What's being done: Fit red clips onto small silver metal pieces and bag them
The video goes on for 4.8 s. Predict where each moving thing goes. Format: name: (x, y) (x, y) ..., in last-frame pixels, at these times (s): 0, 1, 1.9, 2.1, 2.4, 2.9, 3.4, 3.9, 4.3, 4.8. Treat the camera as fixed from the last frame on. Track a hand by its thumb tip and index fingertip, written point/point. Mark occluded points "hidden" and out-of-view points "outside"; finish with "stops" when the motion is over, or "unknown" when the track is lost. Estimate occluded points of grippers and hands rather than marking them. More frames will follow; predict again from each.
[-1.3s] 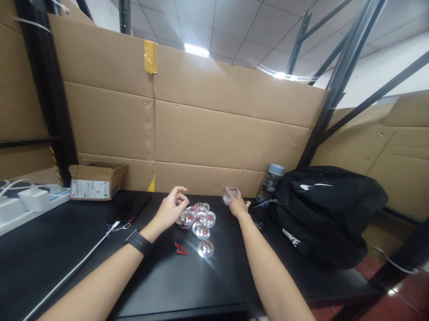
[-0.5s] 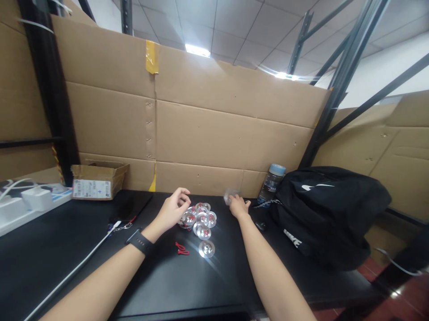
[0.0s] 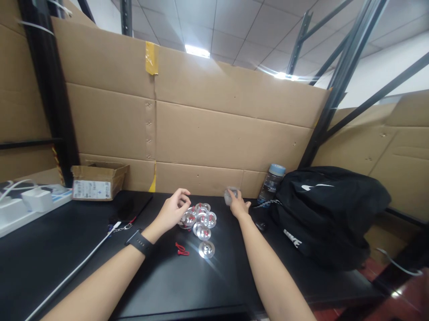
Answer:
pile of red clips: (182, 250) (182, 250) (182, 250) (182, 250) (182, 250) (182, 250) (182, 250) (183, 254) (174, 250) (173, 251)
silver metal disc: (204, 233) (204, 233) (203, 229) (202, 217) (196, 205) (196, 206) (206, 241) (204, 248) stops
left hand: (189, 203)/(189, 196) (187, 202)/(188, 196) (183, 215)/(184, 217) (189, 215)/(190, 216) (196, 209)/(195, 208) (193, 209)/(193, 212) (177, 238)/(180, 241) (179, 257)/(184, 250) (182, 246)/(178, 242) (184, 215)/(183, 216)
right hand: (235, 204)/(228, 191) (232, 201)/(229, 198) (207, 236)/(205, 230) (206, 223)/(201, 222) (199, 210)/(196, 200) (194, 218)/(193, 201) (210, 253)/(207, 241) (207, 254)/(204, 239) (205, 227)/(201, 222) (204, 221)/(201, 218)

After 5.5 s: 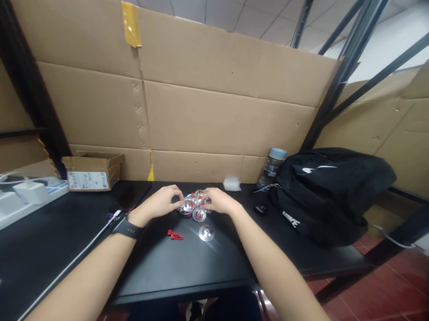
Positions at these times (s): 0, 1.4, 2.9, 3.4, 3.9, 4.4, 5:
silver metal disc: (207, 203) (197, 193) (207, 232) (207, 232) (207, 232) hidden hidden
silver metal disc: (200, 214) (200, 214) (199, 213) (201, 202) (196, 202) (205, 229) (206, 232)
left hand: (185, 201)/(184, 202) (194, 197)/(193, 196) (185, 198)/(186, 200) (198, 202)/(199, 201) (190, 205)/(189, 208) (178, 223)/(178, 229) (180, 201)/(188, 197)
right hand: (203, 208)/(200, 205) (195, 201)/(195, 193) (200, 217)/(199, 211) (198, 193)/(203, 196) (192, 215)/(196, 203) (209, 243)/(204, 226) (200, 213)/(198, 207)

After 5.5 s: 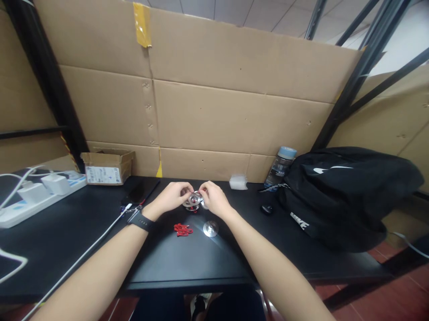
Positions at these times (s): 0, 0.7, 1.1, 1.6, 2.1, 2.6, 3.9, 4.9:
silver metal disc: (199, 195) (204, 194) (210, 217) (209, 228) (211, 229) (211, 229) (211, 229) hidden
silver metal disc: hidden hidden hidden (192, 200) (196, 199) (199, 192) (211, 211) (209, 228)
left hand: (190, 194)/(193, 194) (185, 208)/(190, 201) (179, 225)/(186, 222) (190, 200)/(194, 199) (193, 201)/(194, 204) (193, 189)/(193, 189) (181, 220)/(191, 214) (189, 206)/(191, 206)
right hand: (201, 192)/(200, 193) (198, 206)/(199, 195) (212, 231)/(206, 221) (213, 241)/(207, 225) (208, 224)/(205, 215) (201, 206)/(199, 185) (212, 224)/(208, 209) (213, 244)/(202, 222)

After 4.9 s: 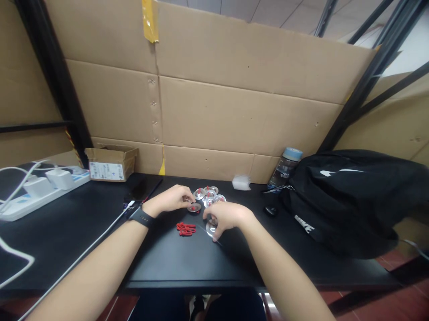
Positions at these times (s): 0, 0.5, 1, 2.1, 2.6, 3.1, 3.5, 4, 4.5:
silver metal disc: (194, 208) (206, 199) (211, 203) (213, 227) stops
silver metal disc: hidden hidden hidden (187, 199) (208, 199) (208, 197) (205, 197) (204, 190) (207, 194)
left hand: (192, 205)/(194, 205) (198, 202)/(197, 204) (192, 210)/(190, 213) (190, 198)/(188, 198) (197, 195)/(196, 186) (203, 198)/(203, 190) (201, 194)/(201, 190) (199, 186)/(197, 186) (200, 197)/(199, 195)
right hand: (216, 244)/(205, 222) (203, 212)/(200, 197) (209, 222)/(206, 205) (220, 240)/(210, 220) (205, 218)/(203, 201) (200, 212)/(199, 196) (200, 209)/(201, 198) (201, 198)/(203, 186) (199, 202)/(199, 191)

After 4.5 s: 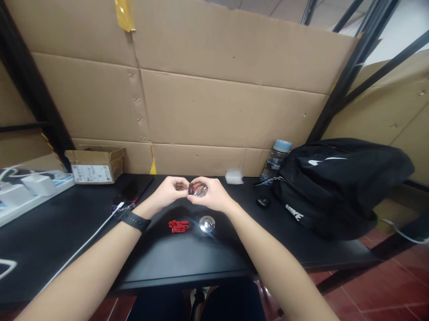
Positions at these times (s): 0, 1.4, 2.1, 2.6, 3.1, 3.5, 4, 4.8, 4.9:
pile of red clips: (178, 226) (182, 222) (182, 206) stops
silver metal disc: (198, 190) (207, 225) (207, 225) (207, 225) (207, 225) (207, 225) hidden hidden hidden
silver metal disc: hidden (220, 186) (220, 194) (198, 187) (193, 189) (204, 187) (207, 223) stops
left hand: (191, 193)/(190, 191) (177, 230)/(185, 222) (183, 191)/(191, 188) (197, 189)/(197, 187) (192, 188)/(191, 188) (182, 194)/(185, 193) (176, 201)/(181, 203) (181, 195)/(183, 197) (182, 195)/(184, 197)
right hand: (190, 198)/(190, 188) (219, 190)/(216, 190) (221, 195)/(221, 195) (197, 185)/(199, 186) (191, 187)/(194, 188) (197, 196)/(198, 186) (210, 231)/(203, 217) (211, 202)/(202, 199) (211, 202)/(201, 200)

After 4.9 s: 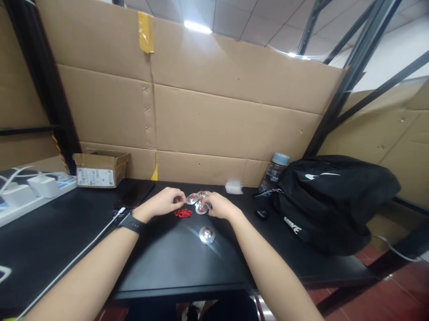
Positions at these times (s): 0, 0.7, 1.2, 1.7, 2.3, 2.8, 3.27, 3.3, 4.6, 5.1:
silver metal disc: (202, 207) (200, 199) (212, 227) (209, 232) stops
silver metal disc: hidden hidden hidden hidden hidden (213, 204) (211, 198) (210, 197) (202, 198) (208, 201)
left hand: (183, 203)/(185, 205) (198, 205)/(199, 206) (184, 202)/(181, 205) (183, 207)/(181, 209) (184, 207)/(183, 209) (186, 202)/(185, 205) (193, 200)/(194, 201) (195, 200)/(196, 200) (197, 195)/(197, 195) (188, 205)/(187, 205)
right hand: (211, 211)/(202, 209) (199, 204)/(195, 203) (209, 220)/(209, 222) (210, 236)/(202, 223) (207, 234)/(203, 223) (214, 205)/(212, 201) (214, 196)/(211, 195) (212, 196)/(209, 195) (197, 203)/(198, 192) (203, 217)/(204, 206)

